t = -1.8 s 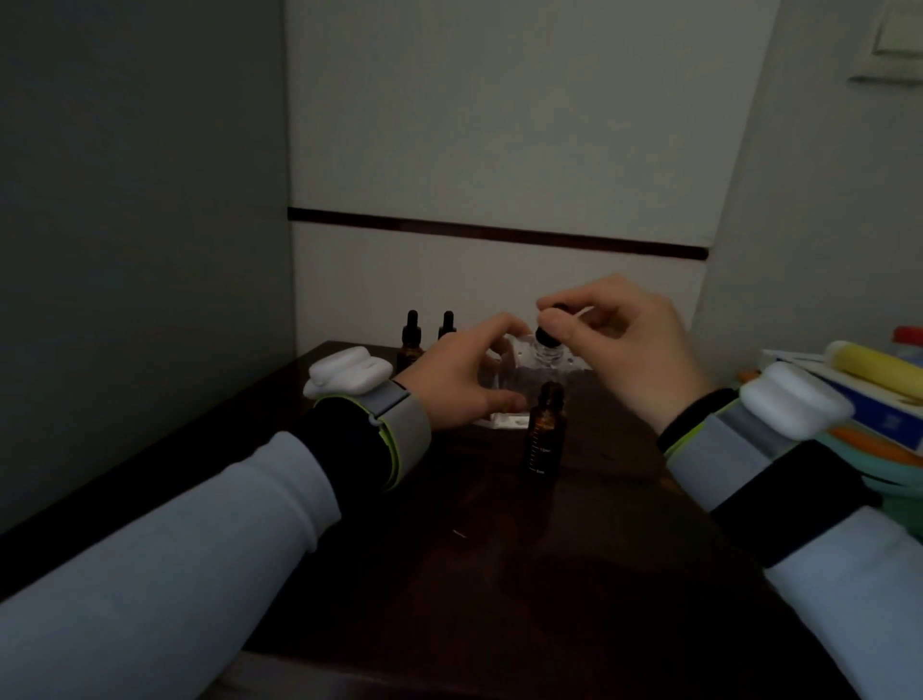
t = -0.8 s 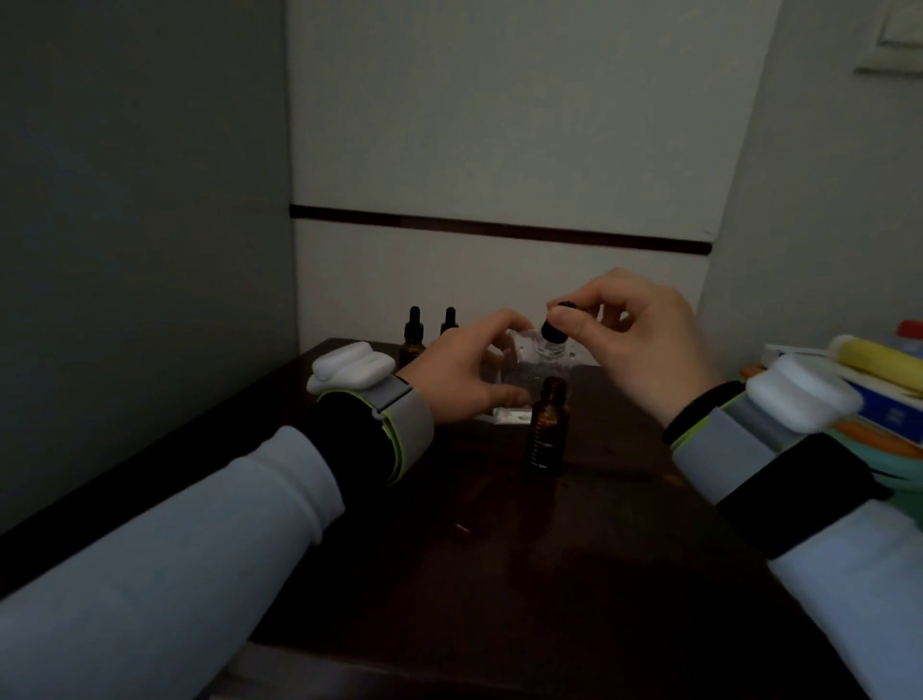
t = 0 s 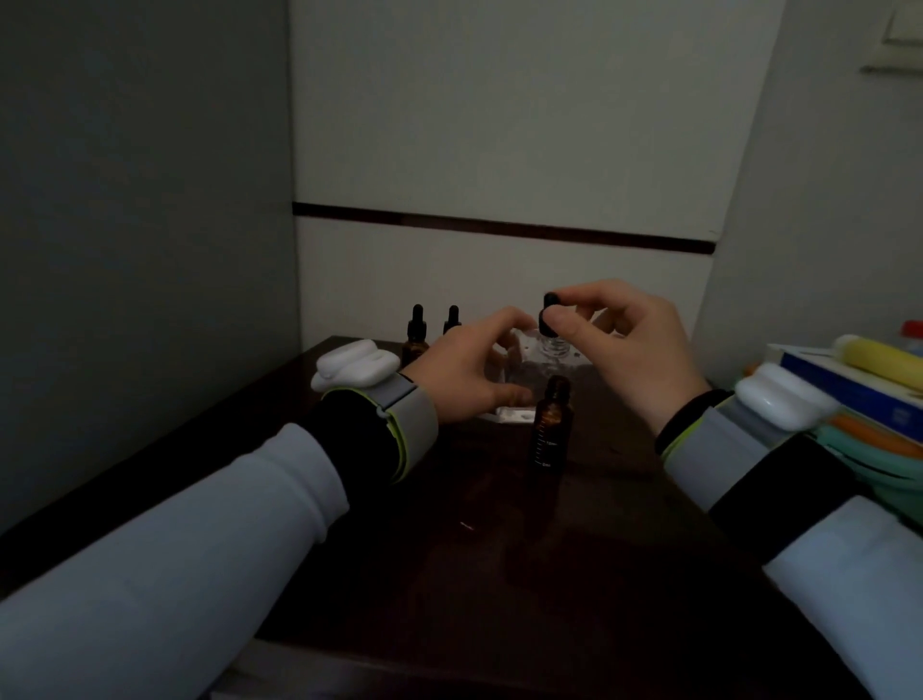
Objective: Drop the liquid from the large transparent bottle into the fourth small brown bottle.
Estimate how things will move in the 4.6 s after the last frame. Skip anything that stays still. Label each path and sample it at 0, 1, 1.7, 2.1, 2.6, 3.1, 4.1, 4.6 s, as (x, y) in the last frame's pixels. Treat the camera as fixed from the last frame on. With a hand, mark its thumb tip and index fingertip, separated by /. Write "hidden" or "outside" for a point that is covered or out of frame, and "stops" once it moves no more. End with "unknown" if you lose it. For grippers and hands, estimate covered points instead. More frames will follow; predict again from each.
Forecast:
glass dropper with black cap: (551, 325) (582, 305) (567, 320) (600, 287) (609, 269) (564, 325) (560, 314) (591, 307)
right hand: (545, 304)/(550, 293) (582, 271)/(591, 280) (565, 288)/(570, 297) (610, 249)/(615, 259) (625, 240)/(637, 237) (561, 303)/(576, 314) (561, 290)/(573, 299) (591, 275)/(607, 285)

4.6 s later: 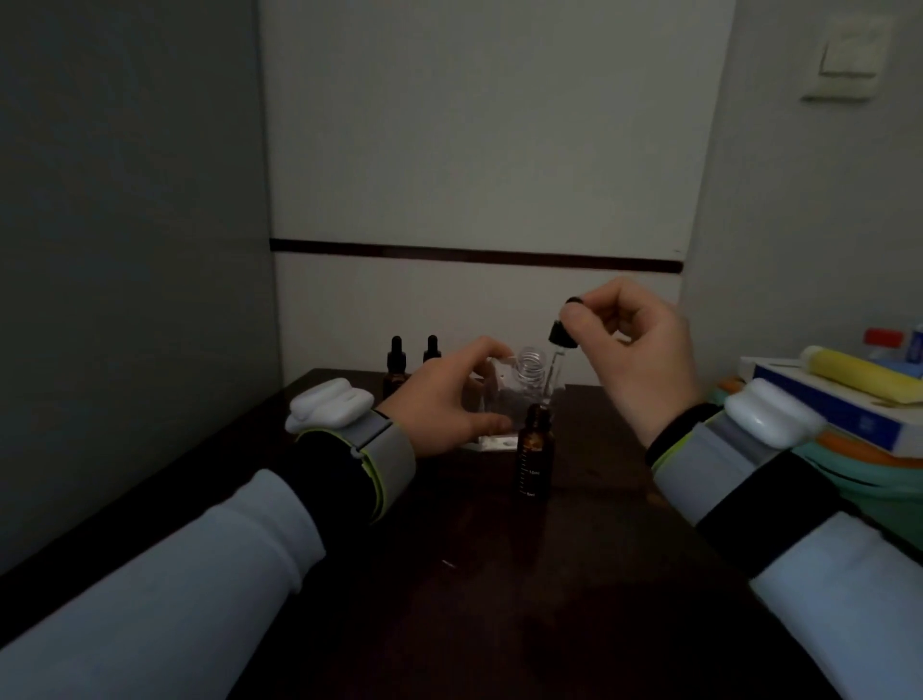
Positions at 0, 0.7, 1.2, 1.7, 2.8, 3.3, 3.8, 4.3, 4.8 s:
glass dropper with black cap: (562, 336) (544, 357) (547, 332) (537, 358) (571, 337) (561, 343) (550, 360) (591, 298) (536, 360)
right hand: (561, 304)/(575, 315) (537, 325)/(550, 345) (548, 309)/(559, 310) (535, 332)/(549, 348) (572, 301)/(587, 316) (556, 309)/(573, 323) (544, 326)/(562, 343) (613, 267)/(612, 267) (536, 333)/(548, 345)

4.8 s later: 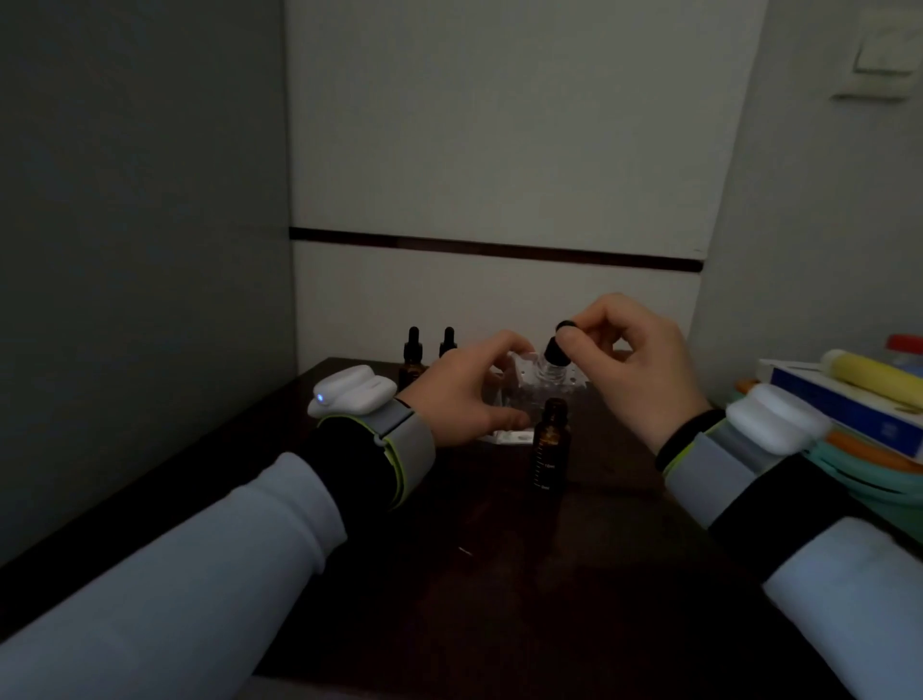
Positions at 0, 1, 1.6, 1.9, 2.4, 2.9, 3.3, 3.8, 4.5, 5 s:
glass dropper with black cap: (557, 354) (598, 303) (584, 337) (580, 345) (571, 356) (586, 316) (572, 326) (558, 352) (580, 320) (586, 342)
large transparent bottle: (532, 384) (532, 382) (519, 370) (519, 371) (519, 373) (520, 371) (516, 367) (522, 372) stops
left hand: (533, 417)/(535, 352) (529, 411)/(532, 355) (510, 388)/(520, 332) (512, 389)/(521, 334) (510, 390)/(522, 338) (513, 387)/(523, 335) (510, 384)/(519, 328) (516, 389)/(527, 334) (513, 393)/(525, 338) (510, 394)/(525, 337)
right hand: (556, 327)/(570, 339) (609, 275)/(624, 284) (584, 304)/(603, 317) (579, 310)/(595, 328) (565, 322)/(583, 339) (595, 294)/(607, 294) (580, 306)/(590, 309) (558, 331)/(575, 346) (588, 295)/(605, 308) (592, 310)/(608, 323)

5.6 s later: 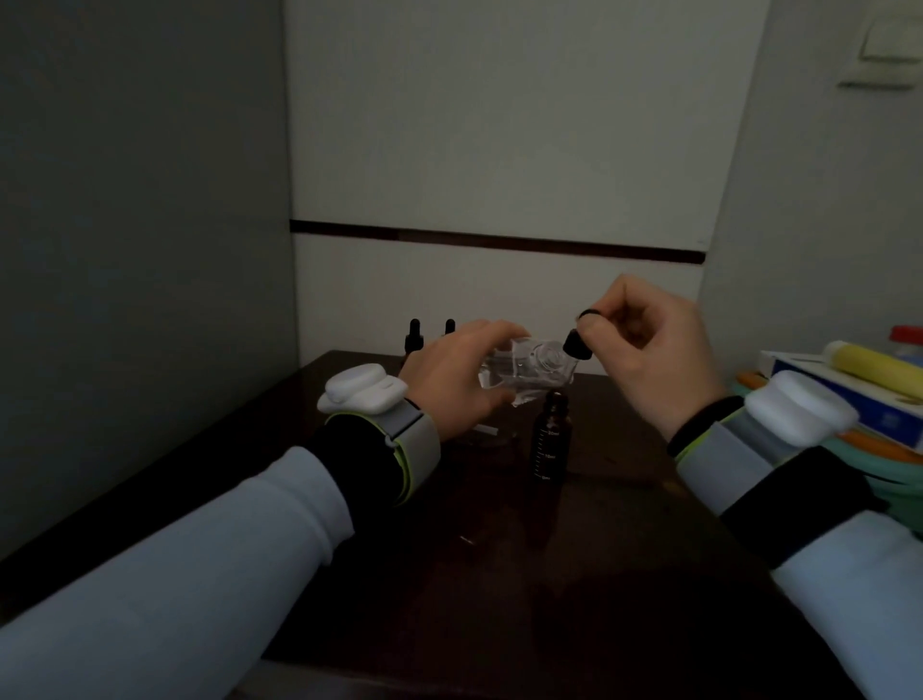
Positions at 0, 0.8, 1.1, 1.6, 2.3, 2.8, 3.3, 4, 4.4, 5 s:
glass dropper with black cap: (578, 346) (576, 327) (566, 351) (564, 356) (617, 321) (589, 342) (621, 311) (566, 348) (561, 347) (597, 331)
right hand: (577, 316)/(588, 330) (582, 300)/(602, 308) (568, 326)/(583, 336) (564, 334)/(585, 346) (627, 288)/(642, 301) (593, 307)/(610, 322) (634, 278)/(651, 292) (571, 322)/(588, 337) (567, 323)/(586, 336) (605, 296)/(627, 310)

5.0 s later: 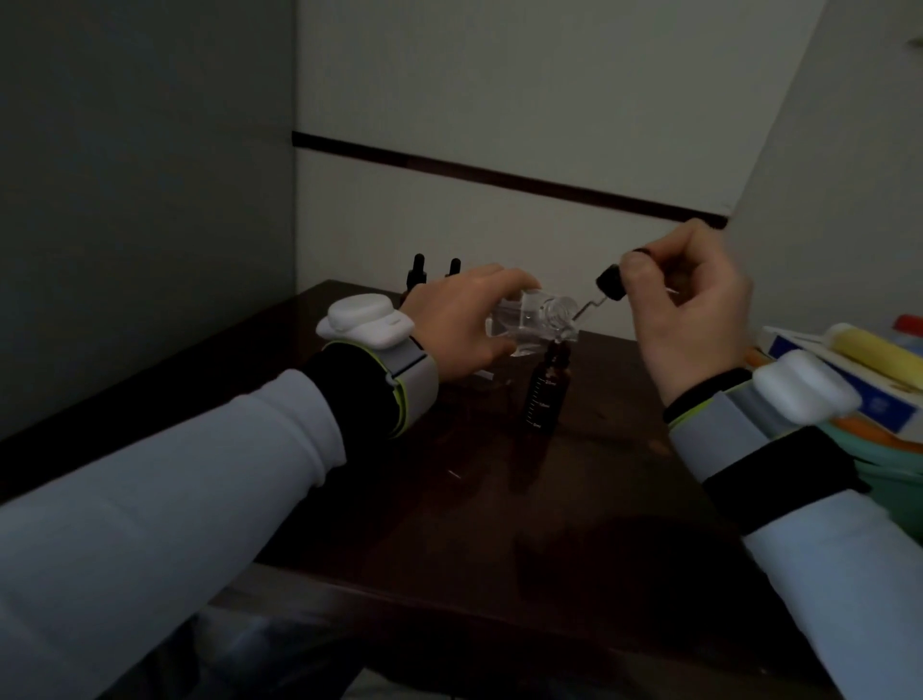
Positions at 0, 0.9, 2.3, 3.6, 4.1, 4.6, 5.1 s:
glass dropper with black cap: (611, 283) (624, 275) (608, 269) (636, 261) (574, 301) (572, 304) (614, 282)
right hand: (626, 246)/(647, 263) (645, 236)/(658, 252) (627, 238)/(646, 250) (659, 227)/(677, 242) (582, 270)/(599, 287) (576, 278)/(594, 293) (632, 245)/(652, 262)

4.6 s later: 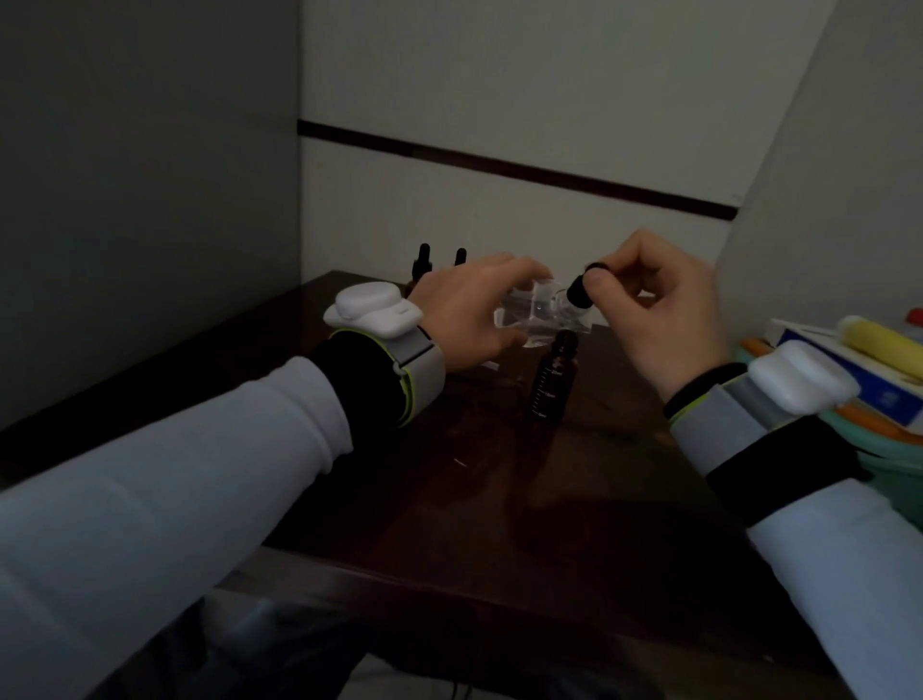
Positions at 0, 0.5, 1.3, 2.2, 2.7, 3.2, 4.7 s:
glass dropper with black cap: (580, 293) (623, 271) (637, 262) (579, 294) (625, 262) (604, 288) (582, 297)
right hand: (584, 267)/(603, 282) (641, 233)/(662, 250) (657, 225)/(675, 237) (587, 263)/(604, 278) (643, 227)/(662, 240) (620, 248)/(639, 268) (588, 267)/(607, 282)

